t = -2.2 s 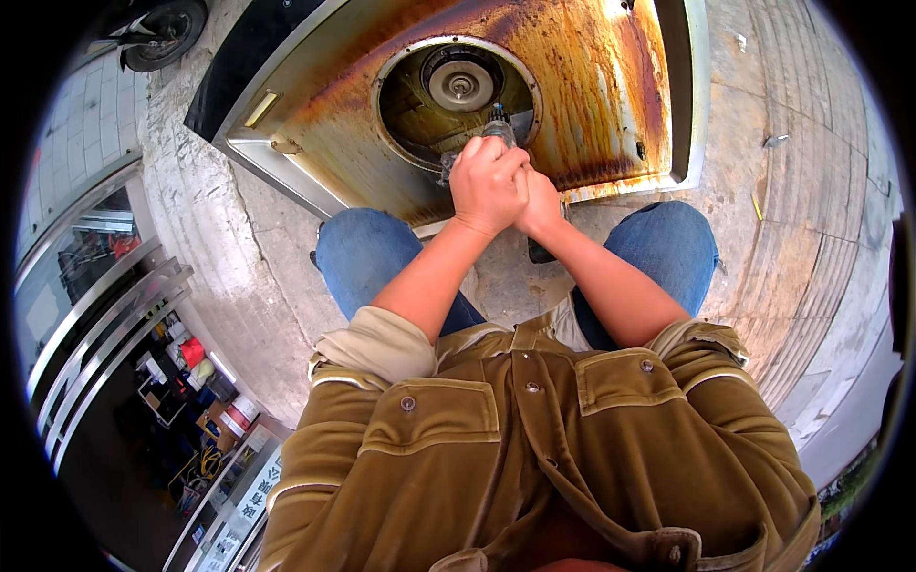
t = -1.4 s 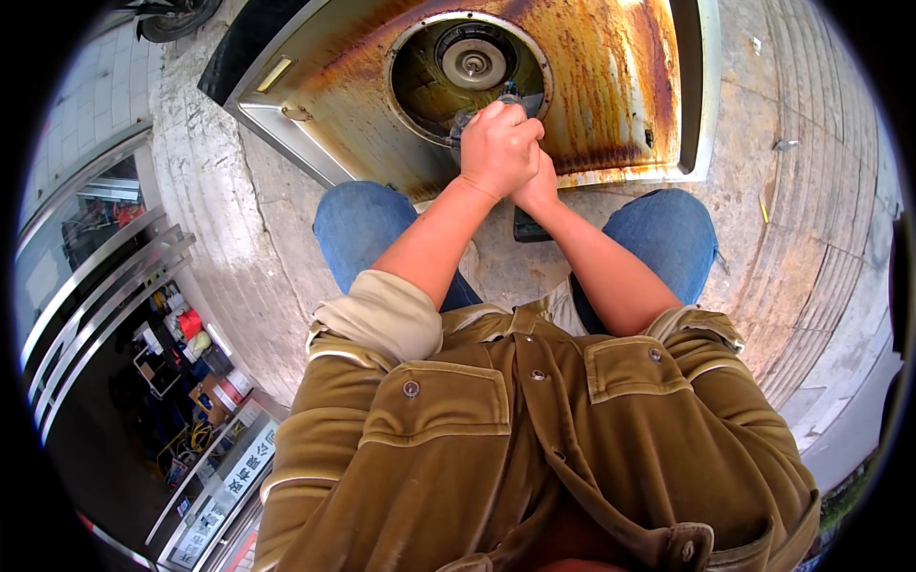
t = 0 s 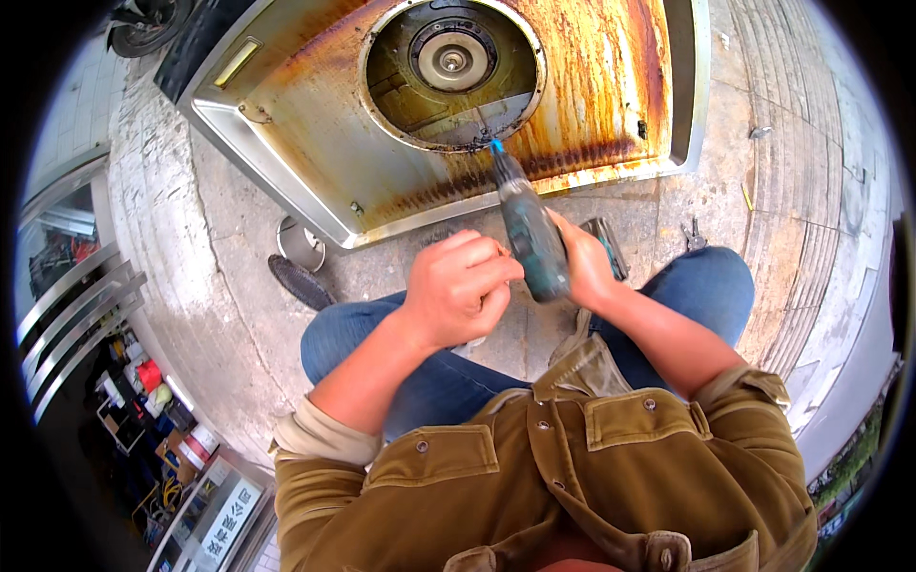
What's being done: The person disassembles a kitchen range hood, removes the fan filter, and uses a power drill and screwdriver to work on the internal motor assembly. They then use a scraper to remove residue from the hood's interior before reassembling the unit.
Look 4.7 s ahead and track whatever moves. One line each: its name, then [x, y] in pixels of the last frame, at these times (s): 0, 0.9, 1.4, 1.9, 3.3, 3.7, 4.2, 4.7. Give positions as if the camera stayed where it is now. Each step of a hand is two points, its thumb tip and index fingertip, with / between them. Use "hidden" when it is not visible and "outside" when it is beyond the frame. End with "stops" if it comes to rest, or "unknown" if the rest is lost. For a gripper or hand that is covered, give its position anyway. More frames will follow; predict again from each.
cordless power drill: [532, 236] [637, 226] stops
left hand: [500, 276]/[517, 273] [545, 349]/[561, 342] [485, 406]/[496, 382] [344, 457]/[351, 439] unknown
right hand: [551, 247]/[551, 205] [659, 233]/[680, 212] [690, 493]/[713, 468] [869, 426]/[876, 393] unknown

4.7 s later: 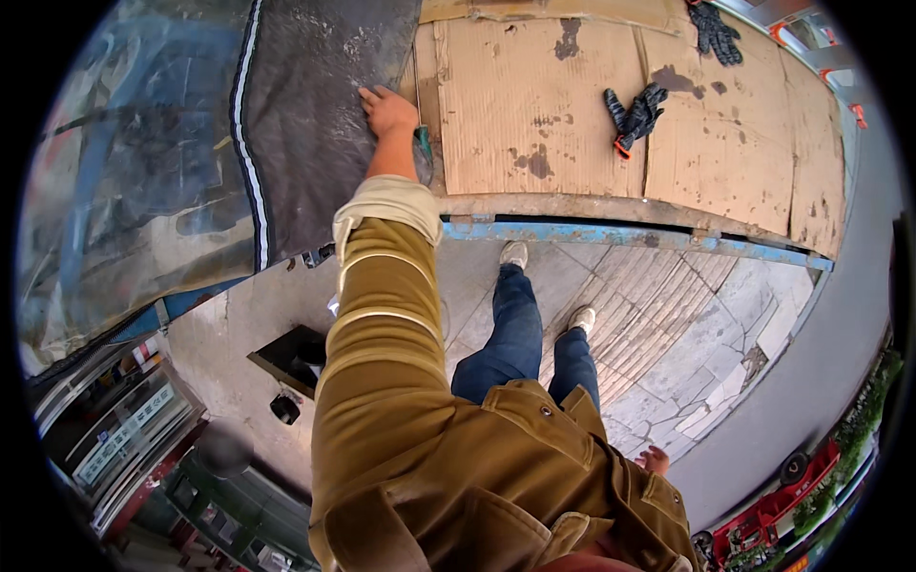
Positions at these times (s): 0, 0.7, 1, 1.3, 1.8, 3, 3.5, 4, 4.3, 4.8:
red-handled screwdriver: hidden [415, 28] [415, 28] [416, 24] [424, 98] outside [354, 546] [309, 498] [314, 453] [330, 418]
dark gray tarp flap: [315, 117] [286, 94] [282, 86] [278, 90] [329, 122] hidden hidden hidden hidden hidden
left hand: [400, 100]/[374, 86] [368, 84]/[359, 60] [374, 66]/[380, 43] [385, 61]/[370, 59] [441, 138]/[439, 135] [446, 565]/[440, 555] [375, 539]/[363, 533] [327, 497]/[317, 489] [328, 450]/[324, 442] [343, 412]/[342, 405]
right hand: [642, 454]/[645, 447] [605, 452]/[607, 446] [603, 457]/[605, 452] [605, 456]/[606, 451] [641, 424]/[643, 417] [391, 541]/[400, 541] [360, 506]/[366, 508] [323, 486]/[325, 485] [346, 458]/[349, 453] [367, 442]/[369, 437]

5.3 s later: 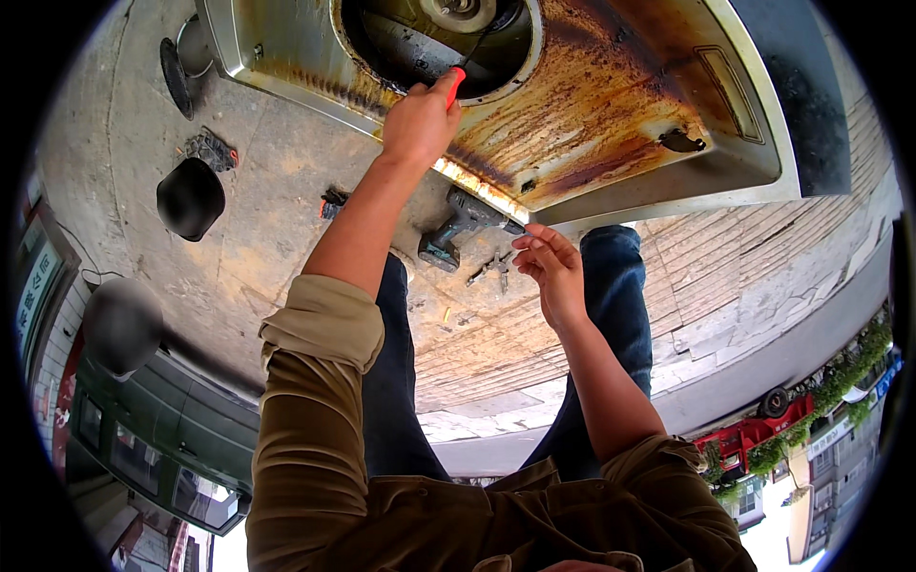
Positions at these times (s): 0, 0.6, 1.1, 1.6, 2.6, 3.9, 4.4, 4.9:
red-handled screwdriver: [457, 79] [461, 77] [468, 81] [470, 83] [466, 84] [457, 64] [454, 64] [443, 66]
left hand: [454, 104]/[456, 71] [459, 109]/[463, 74] [473, 119]/[469, 81] [476, 119]/[469, 82] [467, 116]/[462, 81] [449, 88]/[457, 63] [451, 69]/[454, 64] [456, 83]/[448, 42]

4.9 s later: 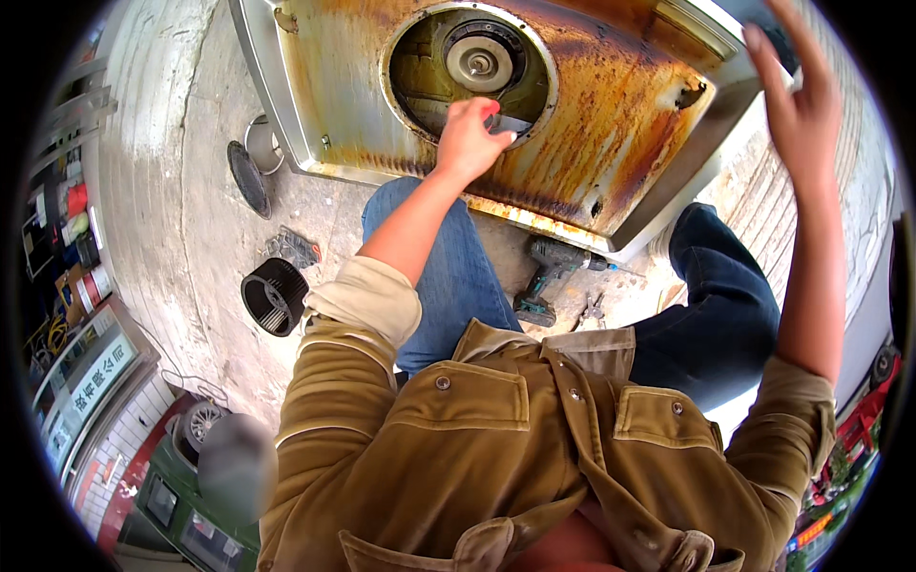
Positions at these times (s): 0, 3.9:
left hand: [507, 123]/[489, 89] [493, 130]/[502, 111]

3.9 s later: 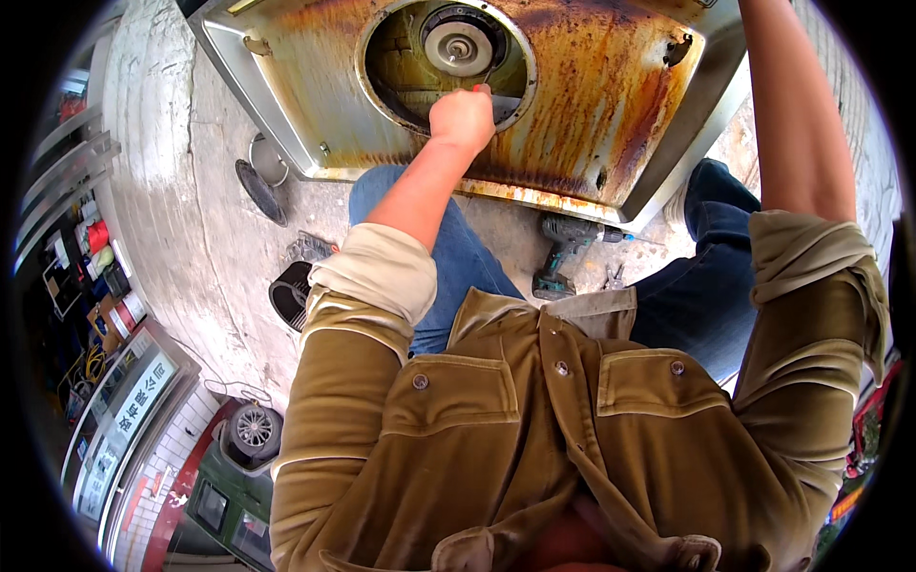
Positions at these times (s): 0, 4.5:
red-handled screwdriver: [481, 89] [472, 109]
left hand: [476, 115]/[482, 94] [470, 96]/[465, 104]

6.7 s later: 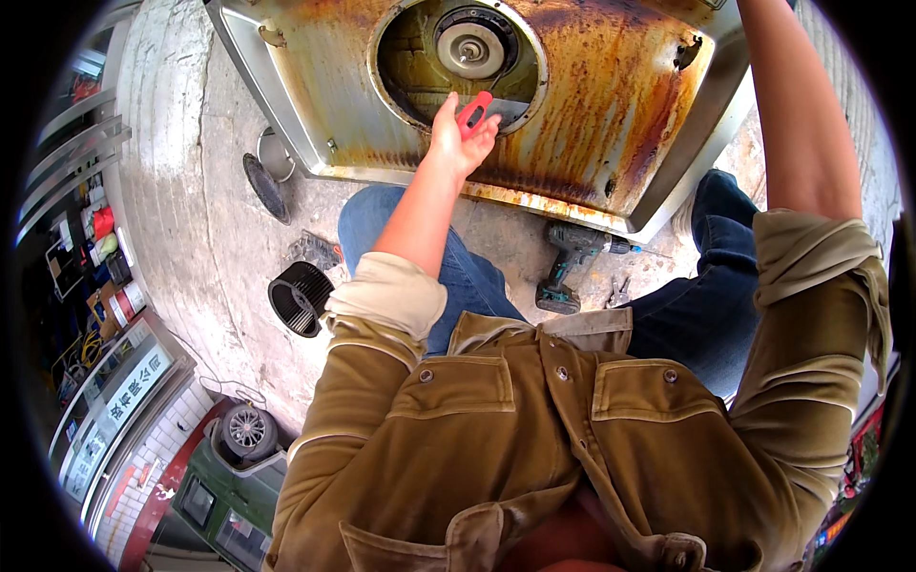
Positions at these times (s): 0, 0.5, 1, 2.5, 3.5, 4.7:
left hand: [457, 94]/[481, 105] [486, 131]/[479, 116] [461, 91]/[487, 101] [480, 125]/[483, 90] [473, 127]/[474, 100] [453, 110]/[481, 127]

